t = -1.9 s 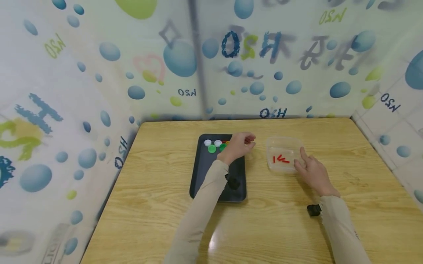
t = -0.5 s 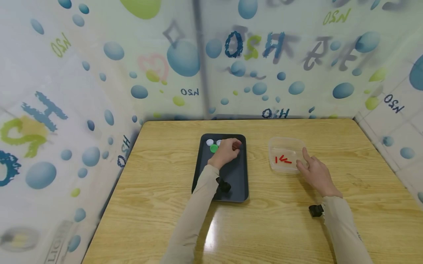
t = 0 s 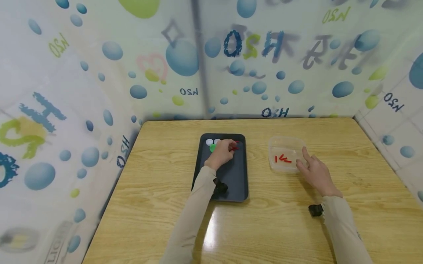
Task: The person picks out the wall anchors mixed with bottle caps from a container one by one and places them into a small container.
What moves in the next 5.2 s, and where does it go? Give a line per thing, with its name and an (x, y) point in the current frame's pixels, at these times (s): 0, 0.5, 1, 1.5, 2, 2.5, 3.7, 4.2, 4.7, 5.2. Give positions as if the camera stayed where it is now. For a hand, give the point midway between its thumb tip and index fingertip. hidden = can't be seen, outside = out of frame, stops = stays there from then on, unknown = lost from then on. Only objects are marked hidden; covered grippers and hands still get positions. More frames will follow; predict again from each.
red wall anchor: hidden hidden hidden (233, 146) (237, 144) (242, 143) (260, 141) (270, 143) (278, 147) (285, 150)
left hand: (232, 148) (230, 147) (229, 148) (231, 146) (234, 142) (238, 140) (256, 139) (266, 141) (274, 144) (281, 147)

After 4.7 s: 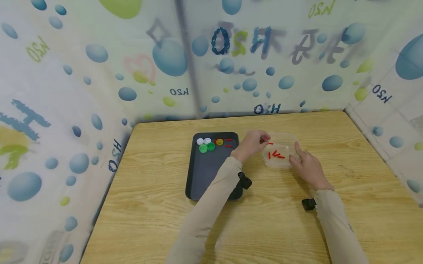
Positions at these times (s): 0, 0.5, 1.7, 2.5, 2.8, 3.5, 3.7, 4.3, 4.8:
left hand: (266, 141) (273, 144) (250, 140) (234, 144) (230, 144) (226, 145) stops

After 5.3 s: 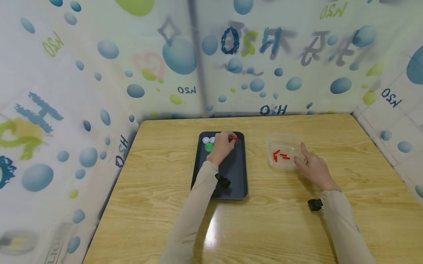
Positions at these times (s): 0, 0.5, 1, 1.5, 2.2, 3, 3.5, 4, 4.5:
red wall anchor: (237, 139) (251, 137) (257, 140) (269, 143) (283, 148) (282, 158) stops
left hand: (233, 139) (247, 136) (253, 139) (265, 141) (279, 147) (269, 141) (249, 137) (240, 138) (234, 139)

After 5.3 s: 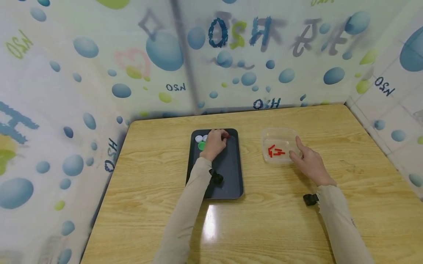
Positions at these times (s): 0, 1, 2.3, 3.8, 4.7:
red wall anchor: (227, 137) (227, 140) (233, 134) (253, 134) (271, 139)
left hand: (224, 137) (222, 138) (229, 133) (248, 134) (267, 137)

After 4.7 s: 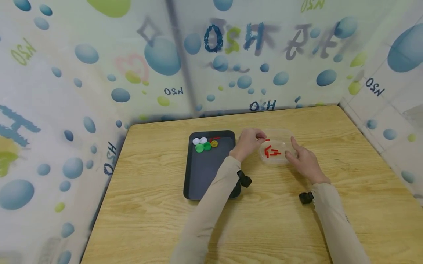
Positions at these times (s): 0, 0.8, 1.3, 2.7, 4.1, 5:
red wall anchor: (266, 139) (275, 147) stops
left hand: (262, 138) (271, 142) (256, 137) (225, 137) (210, 141) (210, 140)

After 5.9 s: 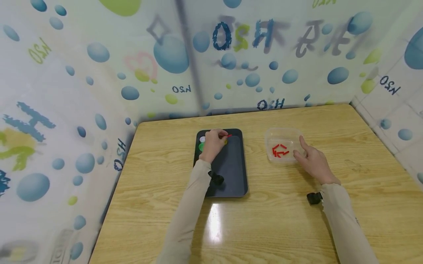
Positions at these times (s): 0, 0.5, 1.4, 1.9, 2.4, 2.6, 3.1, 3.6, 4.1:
red wall anchor: (229, 136) (238, 132) (254, 135) (263, 136) (270, 137) (276, 139) (279, 153) stops
left hand: (225, 135) (234, 132) (250, 134) (258, 136) (266, 137) (271, 138) (278, 140) (262, 132) (249, 132)

